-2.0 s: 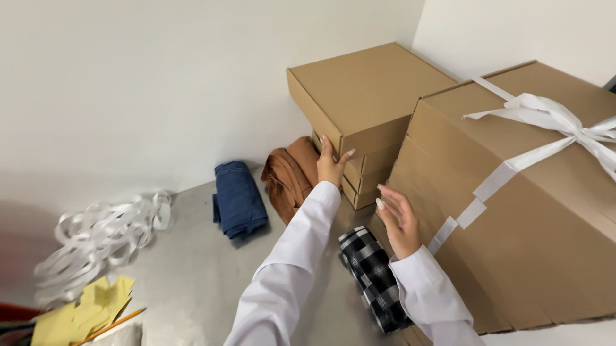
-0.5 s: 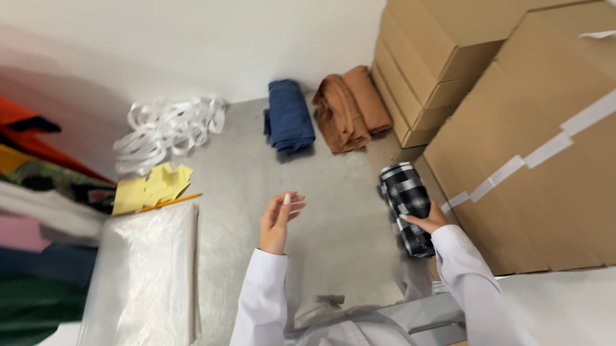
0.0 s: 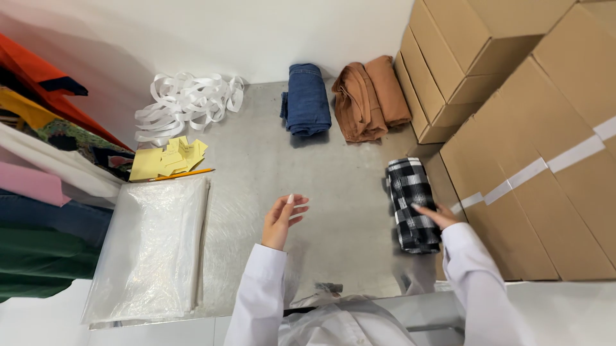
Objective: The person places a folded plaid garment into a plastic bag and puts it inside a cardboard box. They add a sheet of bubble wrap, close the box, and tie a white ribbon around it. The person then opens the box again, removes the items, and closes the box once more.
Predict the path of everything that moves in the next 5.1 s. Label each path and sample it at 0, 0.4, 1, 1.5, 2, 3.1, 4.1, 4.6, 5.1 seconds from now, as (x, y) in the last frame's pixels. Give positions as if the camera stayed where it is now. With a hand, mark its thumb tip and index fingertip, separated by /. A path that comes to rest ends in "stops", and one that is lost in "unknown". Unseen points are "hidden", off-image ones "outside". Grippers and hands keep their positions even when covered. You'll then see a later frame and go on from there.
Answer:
rolled black-and-white plaid garment: (412, 205) (360, 209) (263, 210) (239, 181) (239, 144) (271, 97) stops
left hand: (292, 198)/(302, 197) (297, 207)/(298, 206) (271, 204)/(254, 201) (240, 167)/(231, 172) (237, 133)/(222, 142) (271, 97)/(254, 105) (263, 104)/(256, 103) (265, 102)/(272, 103) (323, 107)/(331, 112)
right hand: (401, 205)/(422, 205) (355, 213)/(362, 208) (264, 210)/(274, 186) (258, 177)/(251, 158) (297, 128)/(298, 115) (319, 116)/(324, 110) (306, 103)/(318, 88) (353, 115)/(353, 108) (437, 155)/(451, 140)

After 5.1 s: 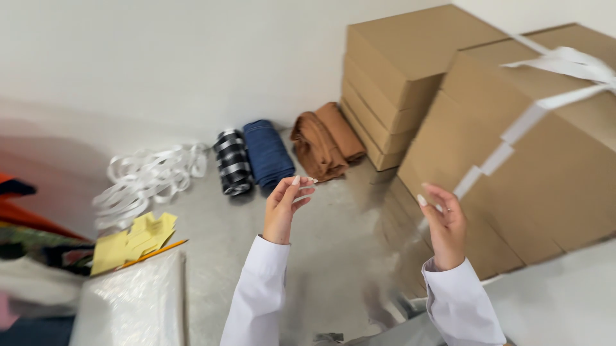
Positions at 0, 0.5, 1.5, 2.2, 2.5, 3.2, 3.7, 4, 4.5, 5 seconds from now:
brown cardboard gift box: (544, 86) (544, 86) outside (567, 96) (415, 83) (272, 239) (279, 241) (286, 240) (284, 233) (284, 233)
long white ribbon: (573, 69) (573, 69) (573, 69) (550, 66) (403, 64) (266, 231) (277, 237) (284, 238) (280, 231) (280, 231)
yellow sticky note with writing: hidden outside outside outside (508, 82) (319, 222) (321, 221) (327, 221) (326, 221) (323, 213)
left hand: (298, 179)/(308, 181) (399, 165)/(408, 171) (488, 99)/(476, 125) (441, 113)/(443, 126) (339, 131)/(330, 139) (246, 283)/(243, 302) (267, 286)/(267, 309) (278, 291)/(278, 312) (261, 273)/(261, 271) (249, 261)/(246, 258)
right hand: (422, 202)/(431, 185) (507, 189)/(545, 162) (488, 162)/(518, 139) (460, 164)/(458, 154) (372, 186)/(366, 172) (317, 289)/(296, 284) (328, 241)/(332, 222) (330, 243)/(332, 227) (331, 242)/(331, 231) (320, 216)/(314, 201)

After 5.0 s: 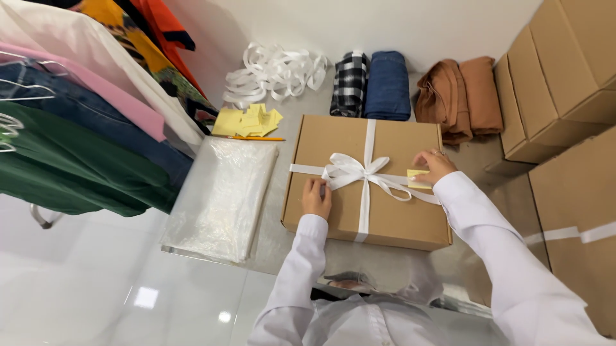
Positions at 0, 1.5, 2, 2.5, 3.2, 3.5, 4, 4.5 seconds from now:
long white ribbon: (365, 173) (365, 173) (365, 173) (365, 173) (370, 180) (373, 181) (380, 185) (372, 187)
yellow sticky note with writing: (419, 179) (252, 140) (260, 119) (249, 125) stops
left hand: (327, 187)/(325, 183) (256, 147)/(254, 151) (264, 124)/(258, 128) (330, 155)/(331, 156) (353, 190)/(349, 185) (348, 187)/(345, 188) (291, 182)/(292, 182) (336, 179)/(332, 162)
right hand: (413, 180)/(414, 163) (319, 153)/(321, 150) (328, 149)/(330, 146) (336, 159)/(337, 153) (397, 194)/(397, 191) (403, 193)/(404, 191) (501, 191)/(505, 192) (438, 189)/(457, 180)

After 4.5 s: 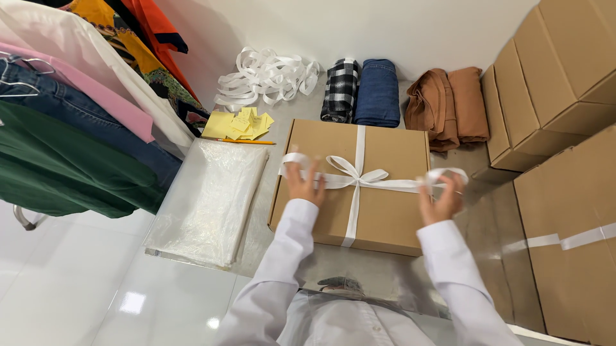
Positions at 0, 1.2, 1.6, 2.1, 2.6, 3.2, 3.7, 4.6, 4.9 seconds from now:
long white ribbon: (357, 181) (352, 178) (348, 179) (349, 176) (345, 178) (401, 185) (405, 198) (346, 182) (350, 173)
left hand: (323, 174)/(319, 157) (301, 174)/(300, 175) (293, 169)/(288, 166) (330, 179)/(315, 174) (342, 193)/(335, 189) (300, 178)/(307, 181) (329, 188)/(322, 182) (295, 172)/(287, 172) (287, 162)/(285, 163)
right hand: (421, 185)/(439, 176) (417, 177)/(420, 178) (436, 182)/(447, 186) (358, 186)/(363, 173) (359, 161)/(357, 157) (505, 176)/(501, 176) (480, 191)/(492, 185) (386, 175)/(388, 177) (410, 170)/(412, 173)

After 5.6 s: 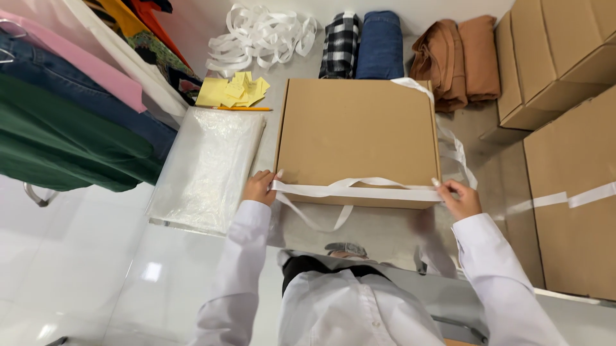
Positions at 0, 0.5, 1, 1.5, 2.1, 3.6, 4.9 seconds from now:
long white ribbon: (356, 190) (362, 210) (352, 221) (365, 231) (358, 217) (345, 227) (374, 238)
left hand: (280, 178)/(276, 182) (276, 213)/(276, 212) (331, 231)/(330, 229) (369, 239)/(364, 233) (350, 251)/(355, 237) (322, 216)/(335, 231) (362, 223)/(369, 223)
right hand: (437, 186)/(437, 188) (426, 214)/(422, 219) (357, 234)/(361, 236) (362, 256)/(362, 255) (348, 208)/(344, 209) (352, 233)/(353, 226) (355, 262)/(357, 247)

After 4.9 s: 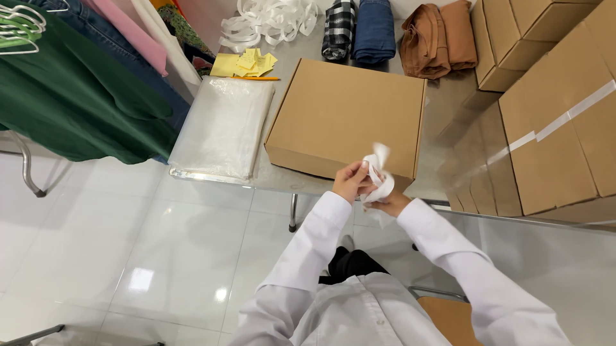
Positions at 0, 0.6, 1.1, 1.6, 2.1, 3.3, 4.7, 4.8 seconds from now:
long white ribbon: (378, 180) (409, 181) (418, 174) (367, 198) (354, 136) (304, 58) (290, 21) (290, 21)
left hand: (368, 163)/(374, 164) (367, 172)/(366, 171) (380, 183)/(388, 179) (358, 170)/(359, 162) (359, 138)/(372, 137) (280, 38)/(293, 40) (231, 39)/(237, 40) (226, 38)/(233, 39)
right hand: (362, 205)/(363, 194) (403, 185)/(406, 195) (429, 178)/(441, 183) (365, 189)/(366, 189) (355, 96)/(356, 97) (290, 64)/(301, 57) (291, 5)/outside (294, 5)/outside

